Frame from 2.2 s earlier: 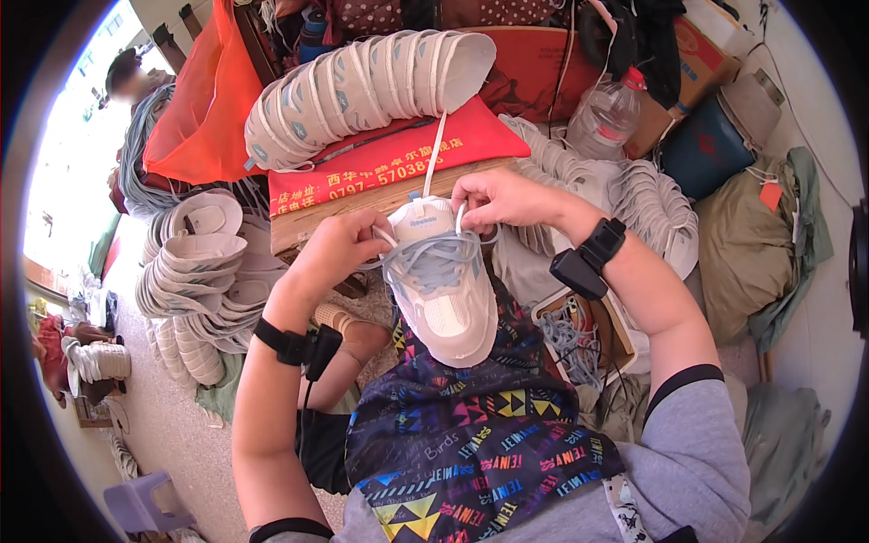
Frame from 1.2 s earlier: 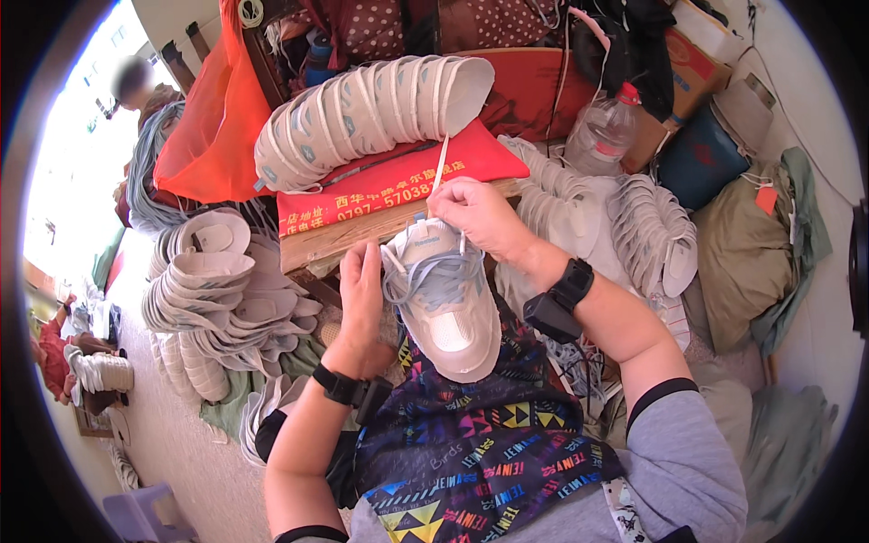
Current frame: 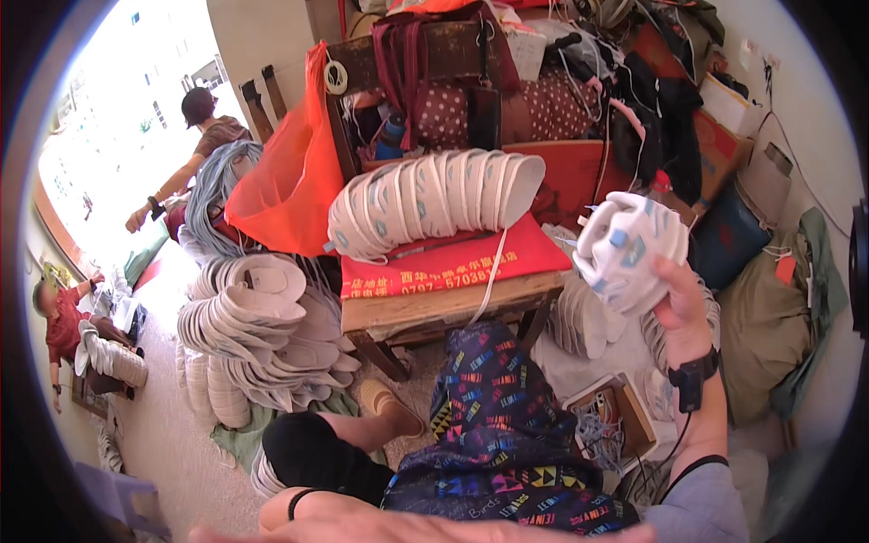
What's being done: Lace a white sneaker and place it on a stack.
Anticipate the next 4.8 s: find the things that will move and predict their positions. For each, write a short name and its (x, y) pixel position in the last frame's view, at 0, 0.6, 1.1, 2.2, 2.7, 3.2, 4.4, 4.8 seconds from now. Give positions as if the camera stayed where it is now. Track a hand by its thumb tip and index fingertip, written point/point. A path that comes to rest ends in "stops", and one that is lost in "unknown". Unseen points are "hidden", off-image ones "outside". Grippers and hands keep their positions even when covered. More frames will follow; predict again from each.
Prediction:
white sneaker upper with blue laces: (630, 251) (594, 273) (450, 140) (379, 136) stops
white sneaker upper: hidden hidden hidden (328, 467) (327, 460) (298, 464) (466, 327) (488, 368)
left hand: outside outside (209, 496)/(294, 403) (279, 495)/(284, 493) (334, 475)/(327, 484) (290, 497)/(295, 493) (321, 351)/(361, 352) (474, 374)/(434, 324)
right hand: (661, 258)/(640, 224) (591, 273)/(583, 235) (404, 180)/(401, 152) unknown

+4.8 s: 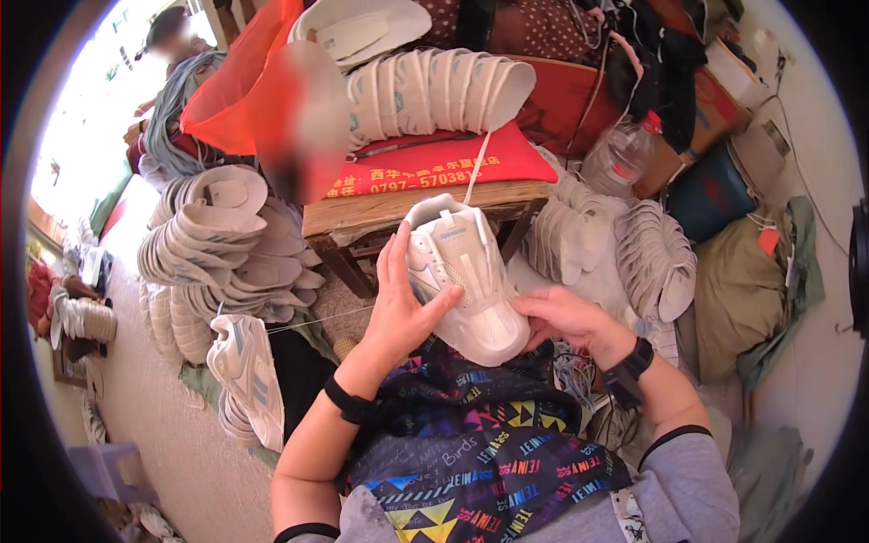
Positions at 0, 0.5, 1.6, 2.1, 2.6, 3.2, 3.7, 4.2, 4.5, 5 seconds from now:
white sneaker upper: (464, 282) (469, 295) (454, 288) (514, 276) (514, 276) (514, 276) (514, 276) (477, 281) stops
light blue shoelace: hidden hidden hidden (533, 300) (590, 272) (530, 364) (463, 330) (493, 324) (496, 321) (490, 325)
left hand: (449, 288)/(405, 229) (424, 257)/(424, 236) (400, 253)/(395, 235) (508, 331)/(518, 313) (321, 291)/(322, 315) (306, 310)/(319, 319) (448, 337)/(444, 350) (451, 311)/(450, 301) (465, 313)/(463, 286) (453, 303)/(453, 282)
right hand: (515, 298)/(501, 309) (475, 238)/(476, 221) (571, 326)/(570, 331) (570, 283)/(562, 281) (726, 255)/(725, 258) (682, 316)/(682, 310) (471, 331)/(466, 325) (496, 288)/(494, 282) (495, 282)/(495, 278) (484, 279)/(482, 278)

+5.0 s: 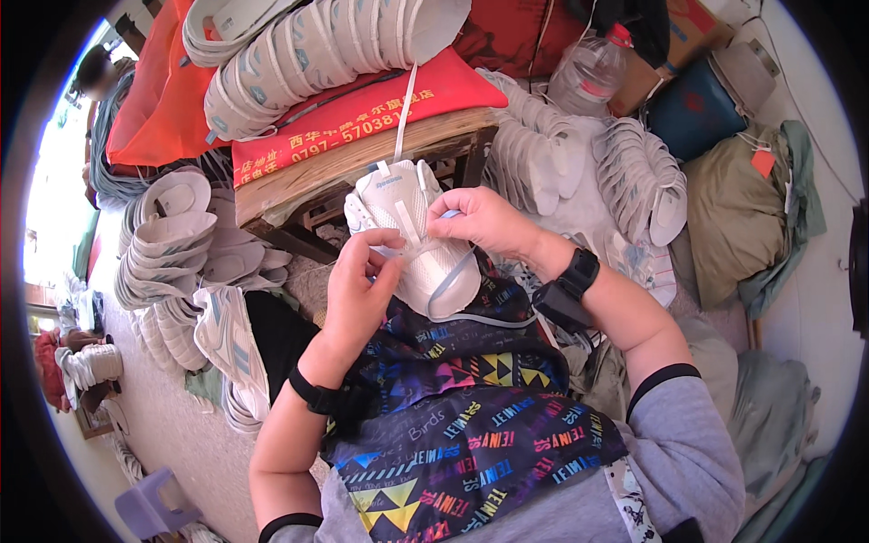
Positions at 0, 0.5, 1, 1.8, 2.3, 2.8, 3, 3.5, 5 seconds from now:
white sneaker upper: (414, 240) (397, 248) (397, 248) (401, 246) stops
light blue shoelace: (445, 281) (424, 292) (405, 252) (414, 253) (400, 251) (411, 250) (413, 248) (430, 247) (411, 244)
left hand: (399, 264)/(394, 240) (384, 265)/(378, 252) (382, 264)/(379, 253) (167, 468)/(165, 463) (279, 305)/(288, 291) (386, 272)/(386, 286) (385, 265)/(385, 285) (392, 264)/(385, 273) (388, 267)/(380, 257)
right hand: (431, 229)/(430, 228) (411, 249)/(415, 243) (423, 248)/(420, 246) (585, 232)/(577, 229) (620, 228)/(611, 226) (493, 258)/(485, 256) (557, 214)/(547, 211) (685, 273)/(680, 269) (437, 225)/(438, 228)

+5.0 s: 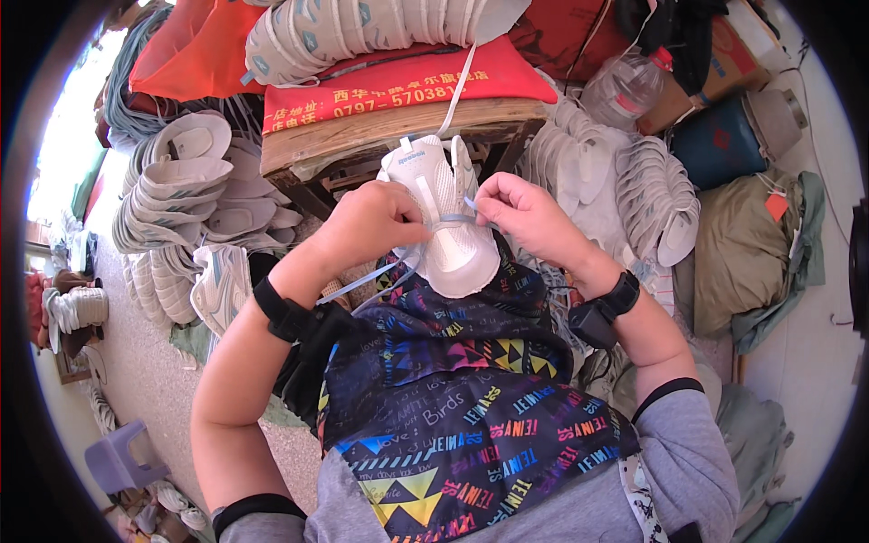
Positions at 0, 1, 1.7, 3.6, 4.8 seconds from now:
light blue shoelace: (445, 220) (433, 216) (442, 223) (463, 210) (429, 208)
left hand: (417, 240)/(410, 229) (406, 192)/(408, 199) (442, 193)/(450, 209) (446, 195)/(446, 174) (422, 191)/(406, 167)
right hand: (477, 206)/(475, 209) (474, 202)/(465, 192) (467, 221)/(466, 214) (469, 229)/(475, 209) (439, 174)/(427, 173)

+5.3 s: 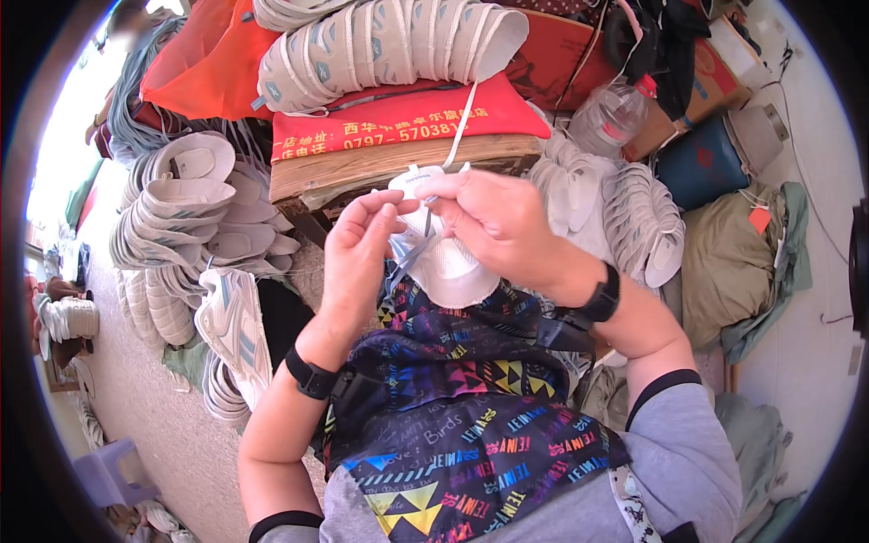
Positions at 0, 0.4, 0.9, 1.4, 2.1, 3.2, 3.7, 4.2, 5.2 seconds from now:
white sneaker upper: (443, 244) (406, 243) (437, 250) stops
light blue shoelace: (418, 244) (435, 208) (407, 217) (421, 254) (429, 253) hidden (436, 244) (428, 250) (434, 250)
left hand: (391, 207)/(400, 195) (418, 250)/(441, 226) (344, 163)/(362, 210) (414, 290)/(404, 300) (376, 270)/(377, 281) unknown

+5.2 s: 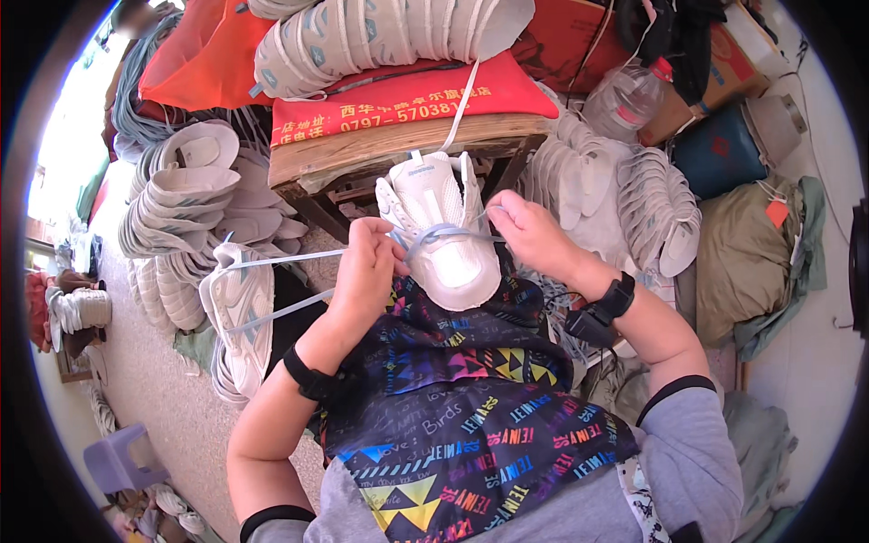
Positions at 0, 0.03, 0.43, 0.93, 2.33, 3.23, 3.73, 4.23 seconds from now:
light blue shoelace: (437, 232) (437, 232) (441, 235) (429, 235) (441, 232) (421, 252) (433, 237) (420, 224)
left hand: (383, 242)/(386, 229) (389, 245)/(390, 231) (393, 286)/(387, 286) (92, 326)/(90, 312) (410, 241)/(415, 261) (401, 238)/(403, 213) (404, 251)/(398, 237) (408, 208)/(406, 216)
right hand: (491, 216)/(492, 213) (492, 217)/(494, 215) (489, 218)/(490, 222) (477, 219)/(487, 217) (454, 219)/(472, 210) (437, 218)/(443, 223) (443, 193)/(437, 194) (439, 204)/(431, 201)

